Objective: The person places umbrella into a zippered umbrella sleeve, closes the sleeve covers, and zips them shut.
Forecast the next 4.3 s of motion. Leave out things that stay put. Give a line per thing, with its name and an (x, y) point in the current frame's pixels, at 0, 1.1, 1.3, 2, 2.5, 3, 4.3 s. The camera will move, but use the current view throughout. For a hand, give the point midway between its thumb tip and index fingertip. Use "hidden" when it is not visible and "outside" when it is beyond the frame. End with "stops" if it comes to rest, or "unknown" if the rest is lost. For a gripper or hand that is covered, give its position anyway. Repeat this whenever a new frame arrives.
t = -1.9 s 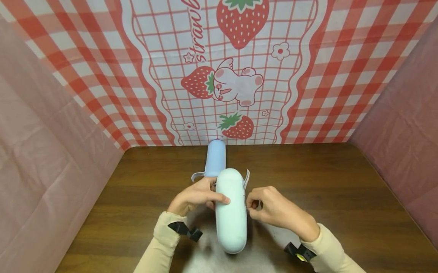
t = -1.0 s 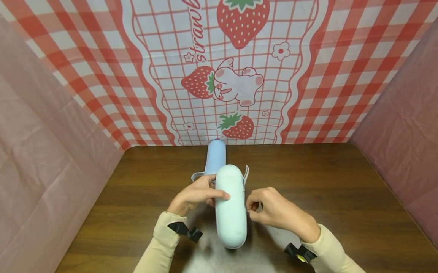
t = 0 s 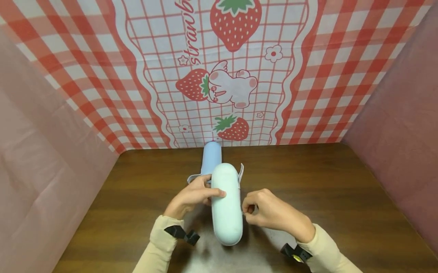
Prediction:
mint green zippered umbrella case: (227, 204) (226, 202) (226, 202) (224, 199) (223, 198) (223, 197) (219, 191)
left hand: (227, 185) (225, 184) (225, 183) (224, 182) (223, 181) (221, 180) (217, 175)

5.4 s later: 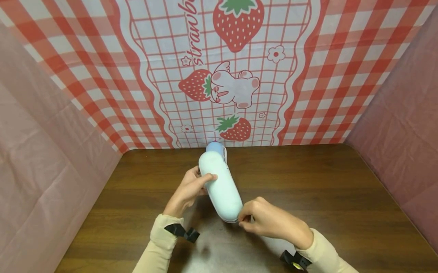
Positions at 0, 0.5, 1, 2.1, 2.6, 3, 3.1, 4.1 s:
mint green zippered umbrella case: (221, 187) (220, 185) (224, 188) (228, 186) (231, 185) (240, 206) (239, 208) (237, 225)
left hand: (219, 171) (218, 171) (221, 172) (218, 170) (204, 170) (209, 171) (214, 173) (245, 215)
right hand: (244, 222) (244, 207) (242, 186) (242, 193) (249, 189) (253, 188) (253, 189) (245, 195)

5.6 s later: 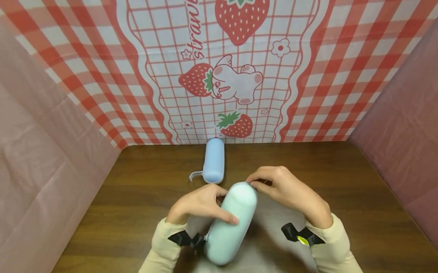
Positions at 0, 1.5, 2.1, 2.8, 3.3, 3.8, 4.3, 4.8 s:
mint green zippered umbrella case: (231, 223) (236, 220) (238, 218) (239, 215) (235, 212) (233, 211) (241, 215) (236, 214)
left hand: (239, 214) (244, 207) (245, 206) (245, 202) (243, 200) stops
right hand: (253, 183) (255, 177) (255, 175) (258, 172) (260, 172) (257, 173) (256, 173) (260, 176)

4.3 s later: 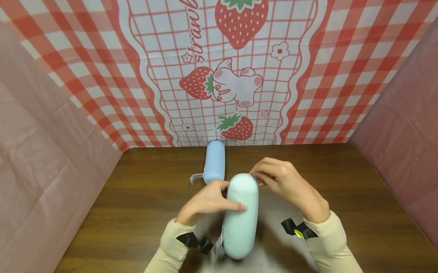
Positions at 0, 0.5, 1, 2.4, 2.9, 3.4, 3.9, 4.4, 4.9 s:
mint green zippered umbrella case: (241, 216) (237, 216) (233, 217) (232, 202) (234, 202) (234, 201) (232, 201) stops
left hand: (247, 201) (244, 200) (242, 203) (236, 183) (236, 183) (234, 178) (234, 180) (234, 178) (234, 176)
right hand: (256, 174) (260, 178) (254, 175) (255, 176) (253, 176) (255, 176) (256, 179) (256, 181) (256, 183)

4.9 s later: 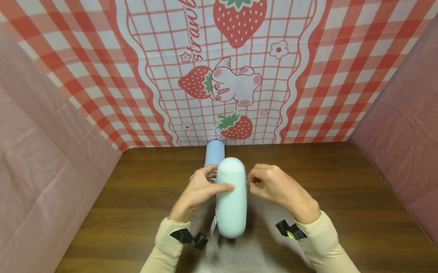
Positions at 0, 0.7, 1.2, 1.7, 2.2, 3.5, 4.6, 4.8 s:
mint green zippered umbrella case: (231, 198) (230, 196) (229, 193) (230, 191) (228, 191) (226, 188) stops
left hand: (234, 175) (231, 173) (229, 170) (228, 169) (226, 167) (223, 164) stops

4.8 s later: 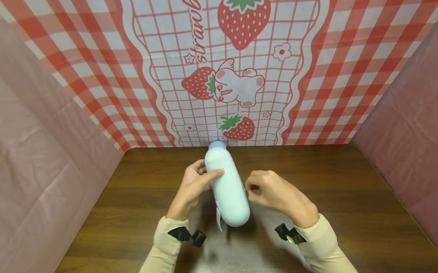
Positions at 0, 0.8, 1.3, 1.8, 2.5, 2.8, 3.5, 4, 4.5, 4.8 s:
mint green zippered umbrella case: (227, 187) (225, 185) (225, 185) (225, 183) (223, 182) (223, 182) (220, 179) stops
left hand: (223, 164) (220, 163) (220, 163) (219, 163) (217, 161) (215, 160) (212, 157) (210, 155) stops

